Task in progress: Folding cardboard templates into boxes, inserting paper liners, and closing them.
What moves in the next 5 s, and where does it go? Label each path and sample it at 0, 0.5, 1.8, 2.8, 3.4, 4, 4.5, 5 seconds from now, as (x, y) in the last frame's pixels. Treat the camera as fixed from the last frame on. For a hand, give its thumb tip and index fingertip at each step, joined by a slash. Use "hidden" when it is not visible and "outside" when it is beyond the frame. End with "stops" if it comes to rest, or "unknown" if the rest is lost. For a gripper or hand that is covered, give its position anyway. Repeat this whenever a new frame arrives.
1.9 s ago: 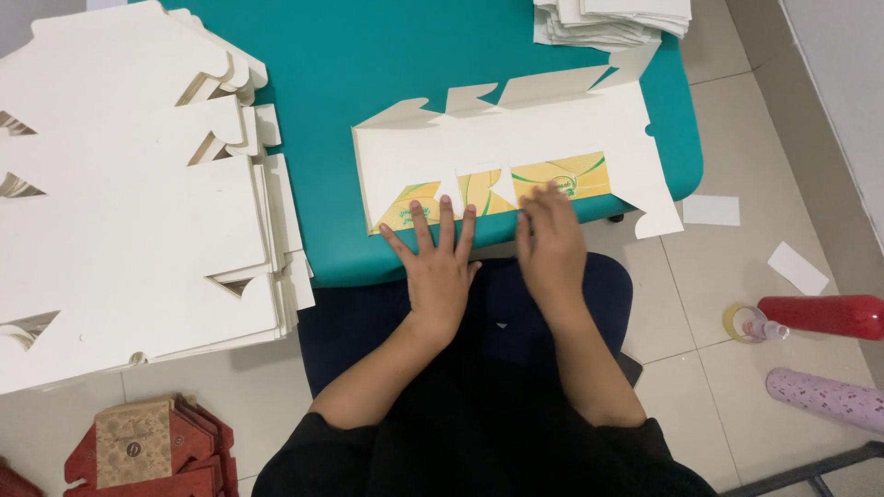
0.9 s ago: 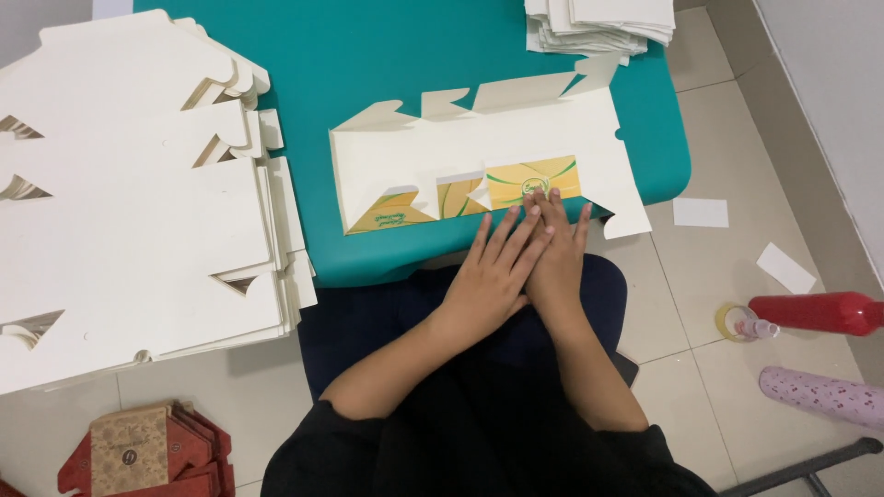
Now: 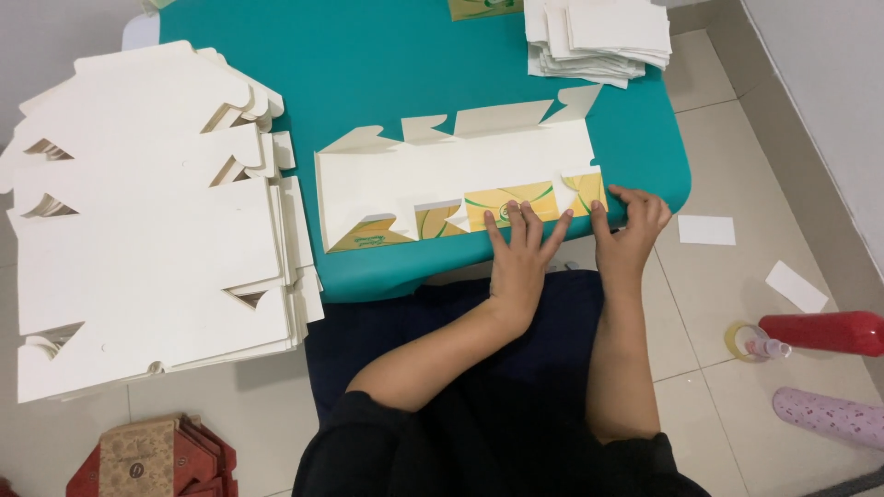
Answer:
yellow and white cardboard snack box: (463, 171) (465, 169) (464, 170) (426, 114) (429, 121) (427, 121) (424, 120) (415, 117)
left hand: (542, 266)/(564, 211) (543, 257)/(567, 211) (545, 281)/(552, 274) (476, 170)/(476, 158) (481, 167)/(480, 157) (479, 167)/(480, 158) (480, 168)/(481, 159) (480, 157)/(487, 143)
right hand: (593, 200)/(609, 191) (609, 210)/(614, 197) (583, 220)/(596, 209) (525, 159)/(527, 148) (541, 155)/(543, 146) (534, 155)/(538, 145) (527, 152)/(516, 150) (505, 152)/(492, 138)

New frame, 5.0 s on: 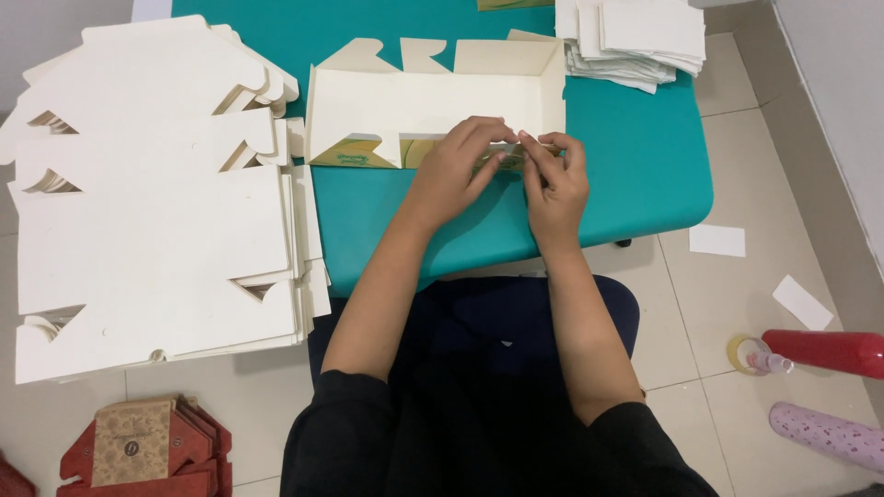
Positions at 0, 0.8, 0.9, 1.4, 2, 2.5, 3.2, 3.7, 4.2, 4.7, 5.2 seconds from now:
yellow and white cardboard snack box: (439, 105) (435, 113) (432, 114) (437, 103) (442, 98) (439, 97) (463, 114) (470, 98) (516, 98) stops
left hand: (504, 153)/(515, 138) (429, 170)/(427, 167) (441, 164)/(439, 164) (465, 156)/(470, 141) (476, 158)/(488, 141) (473, 163)/(488, 150) (445, 159)/(432, 124) (468, 201)/(471, 186) (470, 176)/(464, 173) (467, 155)/(450, 151) (480, 170)/(465, 164)
right hand: (531, 149)/(519, 133) (534, 150)/(512, 137) (529, 152)/(507, 140) (528, 153)/(506, 147) (528, 153)/(508, 145) (557, 146)/(547, 124) (589, 145)/(549, 152) (502, 175)/(490, 147) (507, 168)/(510, 161) (543, 158)/(549, 156) (516, 158)/(522, 161)

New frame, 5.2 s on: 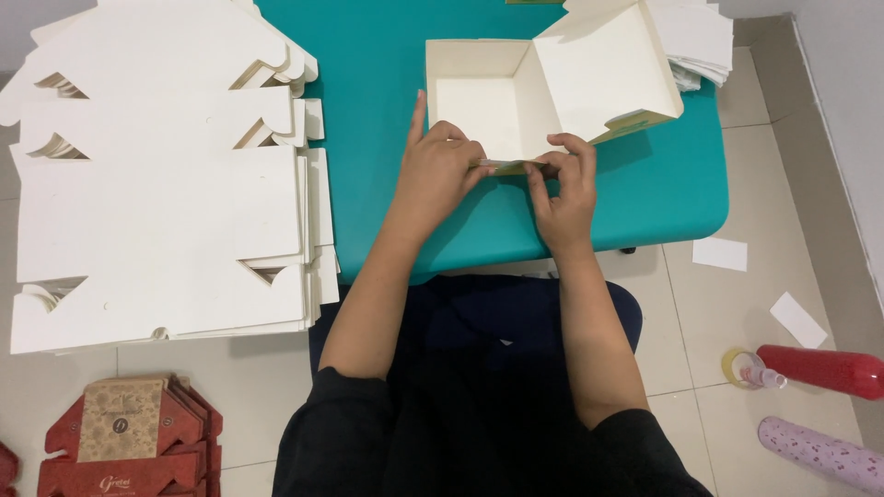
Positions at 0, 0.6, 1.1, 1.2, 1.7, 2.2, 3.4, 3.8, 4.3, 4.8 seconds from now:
yellow and white cardboard snack box: (539, 97) (540, 96) (536, 94) (538, 94) (540, 92) (540, 96) (538, 98) (500, 103) (468, 91) (468, 76)
white paper liner: (695, 33) (695, 33) (695, 33) (695, 33) (695, 33) (695, 33) (695, 33) (695, 33) (695, 33) (689, 16)
left hand: (493, 168)/(478, 161) (501, 167)/(481, 162) (498, 169)/(479, 162) (497, 168)/(479, 162) (499, 163)/(494, 156) (479, 158)/(465, 156) (489, 163)/(491, 158) (455, 132)/(448, 108) (441, 184)/(421, 132) (438, 182)/(438, 155)
right hand: (533, 158)/(539, 161) (524, 156)/(519, 138) (515, 164)/(501, 142) (516, 165)/(500, 142) (515, 165)/(505, 156) (504, 172)/(509, 158) (505, 175)/(498, 146) (464, 209)/(517, 169) (507, 180)/(531, 120) (631, 54)/(652, 23)

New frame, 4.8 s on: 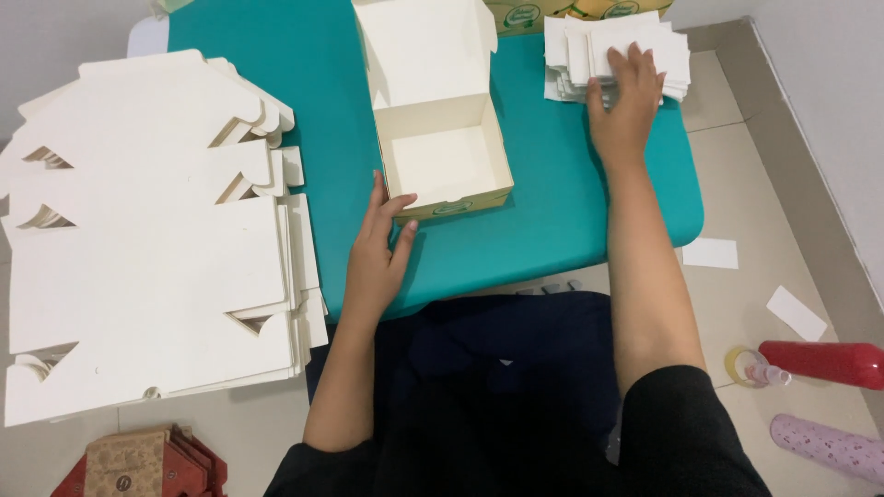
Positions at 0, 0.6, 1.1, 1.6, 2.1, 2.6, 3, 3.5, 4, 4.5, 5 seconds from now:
yellow and white cardboard snack box: (435, 124) (437, 127) (438, 127) (438, 127) (436, 128) (435, 128) (435, 125) (430, 122) (431, 121) (436, 130) (452, 168)
white paper liner: (638, 51) (635, 60) (633, 61) (634, 60) (632, 61) (631, 56) (550, 99) (429, 169) (451, 215) stops
left hand: (416, 225)/(415, 200) (422, 230)/(412, 196) (425, 232)/(412, 196) (424, 233)/(411, 198) (422, 235)/(410, 198) (422, 234)/(410, 199) (419, 231)/(415, 197) (412, 228)/(409, 188) (420, 231)/(384, 179) stops
right hand: (594, 83)/(610, 53) (597, 85)/(596, 68) (579, 94)/(597, 70) (592, 88)/(594, 72) (591, 92)/(594, 73) (613, 79)/(613, 55) (611, 101)/(597, 84) (418, 165)/(430, 161) (506, 74)/(469, 90) (531, 49)/(502, 47) (491, 127)/(495, 81)

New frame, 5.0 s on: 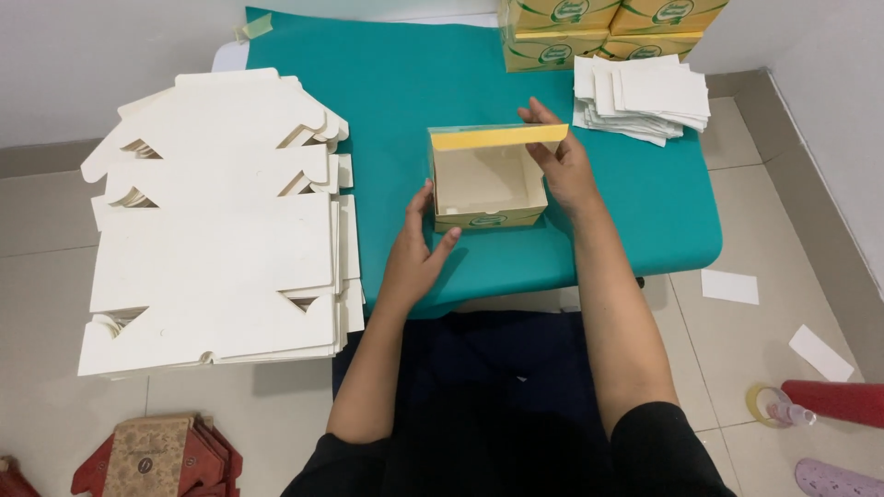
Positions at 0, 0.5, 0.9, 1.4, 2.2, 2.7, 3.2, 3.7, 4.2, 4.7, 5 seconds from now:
yellow and white cardboard snack box: (490, 174) (500, 179) (497, 184) stops
left hand: (460, 227)/(429, 182) (447, 192)/(427, 152) (443, 168)/(427, 129) (445, 171)/(429, 133) (441, 172)/(429, 135) (438, 177)/(430, 141) (437, 178)/(430, 142) (435, 194)/(437, 147) (455, 225)/(441, 164) (445, 229)/(450, 200) (449, 226)/(451, 211)
right hand: (526, 141)/(532, 101) (553, 132)/(537, 130) (550, 145)/(533, 129) (537, 147)/(533, 131) (543, 147)/(535, 134) (541, 145)/(531, 125) (539, 152)/(531, 131) (561, 204)/(562, 151) (548, 220)/(551, 156) (566, 217)/(546, 177) (538, 220)/(537, 183)

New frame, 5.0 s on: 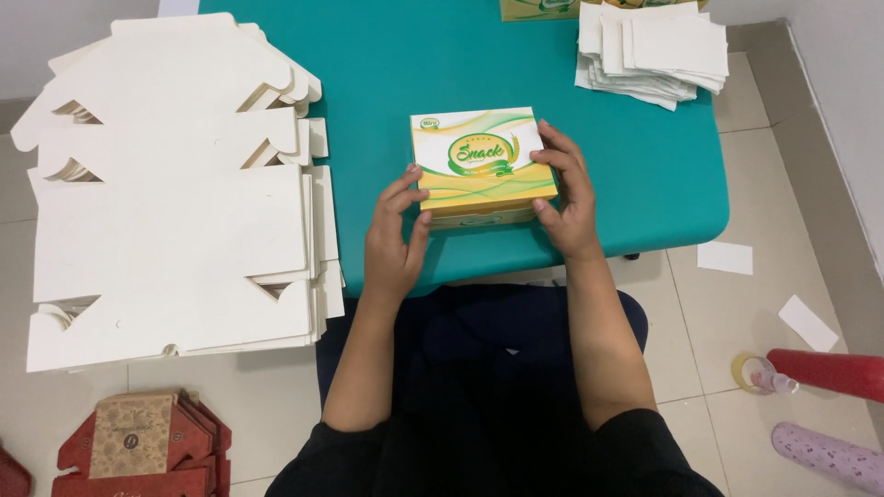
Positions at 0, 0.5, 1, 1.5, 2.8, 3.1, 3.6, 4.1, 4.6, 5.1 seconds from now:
yellow and white cardboard snack box: (481, 163) (480, 162) (482, 160) (481, 161) (485, 165) (484, 164) (451, 67) outside outside outside
left hand: (428, 209)/(430, 192) (432, 211)/(433, 198) (431, 214)/(433, 200) (433, 227)/(433, 226) (470, 262)/(424, 214) (492, 264)/(425, 211) (472, 148)/(413, 93) (455, 64)/(421, 11) (451, 42)/outside (434, 38)/outside
right hand: (529, 203)/(530, 158) (535, 196)/(535, 168) (537, 196)/(535, 150) (548, 186)/(545, 137) (548, 227)/(559, 190) (523, 235)/(558, 190) (497, 135)/(505, 78) (500, 72)/(508, 0) (494, 53)/outside (504, 148)/(514, 80)

